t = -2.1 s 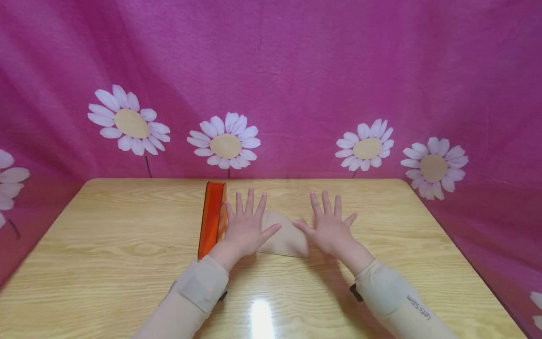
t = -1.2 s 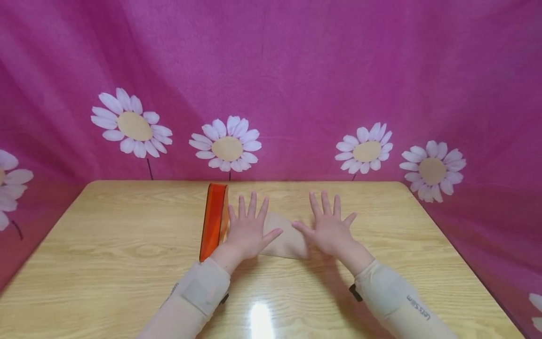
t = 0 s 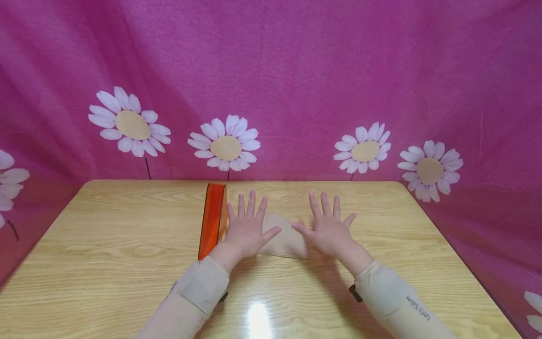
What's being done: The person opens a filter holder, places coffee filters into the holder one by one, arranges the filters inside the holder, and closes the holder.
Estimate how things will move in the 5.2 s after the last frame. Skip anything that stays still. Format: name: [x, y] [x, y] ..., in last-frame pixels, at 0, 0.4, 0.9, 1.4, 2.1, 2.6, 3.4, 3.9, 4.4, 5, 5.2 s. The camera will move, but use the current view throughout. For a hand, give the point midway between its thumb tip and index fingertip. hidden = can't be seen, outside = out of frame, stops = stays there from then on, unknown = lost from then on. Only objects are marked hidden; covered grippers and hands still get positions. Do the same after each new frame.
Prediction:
orange filter holder with translucent lid: [213, 221] [213, 221] [213, 221] [213, 221] [212, 232] [211, 228] [218, 230] [221, 232] stops

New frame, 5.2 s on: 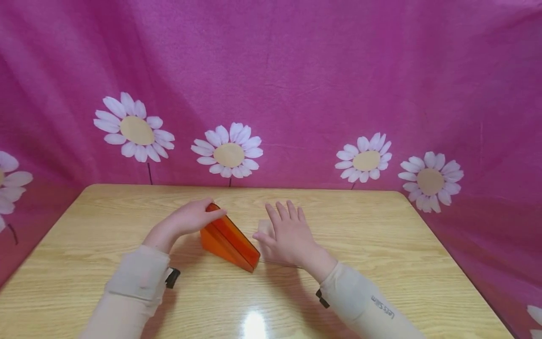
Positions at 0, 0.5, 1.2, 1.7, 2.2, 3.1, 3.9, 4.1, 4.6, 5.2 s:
left hand: [227, 212] [221, 227] [217, 233] [216, 235] [217, 234] [218, 234] [216, 235] [214, 236] stops

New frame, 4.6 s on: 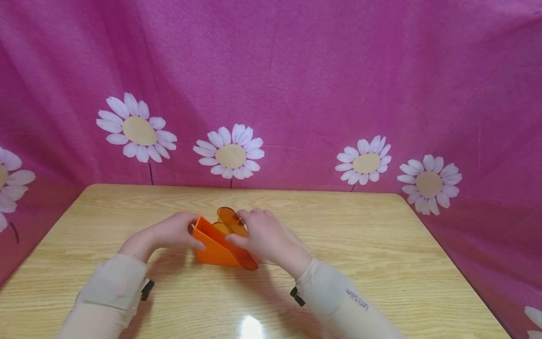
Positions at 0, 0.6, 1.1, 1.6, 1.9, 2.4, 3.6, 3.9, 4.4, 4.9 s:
left hand: [214, 237] [214, 237] [210, 238] [208, 240] [207, 240] [206, 242] [198, 243] stops
right hand: [237, 225] [240, 226] [243, 221] [247, 217] [251, 218] [259, 217] [268, 224] [270, 226] [274, 229] [278, 231]

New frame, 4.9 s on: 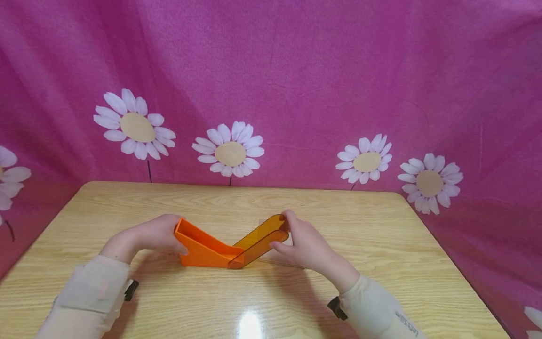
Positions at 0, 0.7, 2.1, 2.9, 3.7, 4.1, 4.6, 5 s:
brown paper coffee filter: [279, 253] [279, 253] [283, 248] [290, 244] [297, 235] [300, 226] [299, 210] [296, 199]
right hand: [278, 230] [283, 233] [294, 237] [298, 228] [304, 221] [309, 211] [314, 199] [312, 191]

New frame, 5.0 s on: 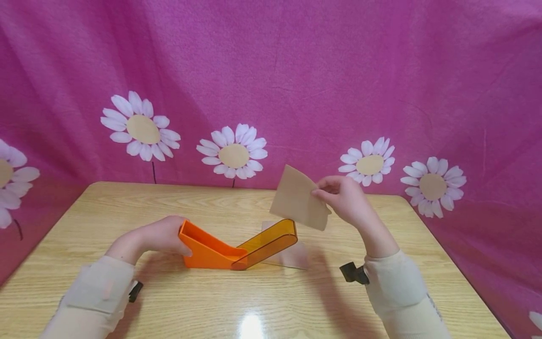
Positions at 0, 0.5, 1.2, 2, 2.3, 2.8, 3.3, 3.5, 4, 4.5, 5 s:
orange filter holder with translucent lid: [228, 253] [229, 254] [232, 256] [233, 257] [240, 257] [241, 258] stops
brown paper coffee filter: [300, 200] [289, 192] [260, 206] [250, 215] [246, 219] [241, 227] [234, 233] [233, 233] [231, 235] [228, 239] [228, 241]
left hand: [200, 244] [202, 245] [205, 247] [206, 246] [214, 246] stops
right hand: [315, 193] [306, 186] [276, 198] [264, 206] [260, 210] [254, 215] [247, 221] [247, 221] [244, 225] [242, 230] [241, 232]

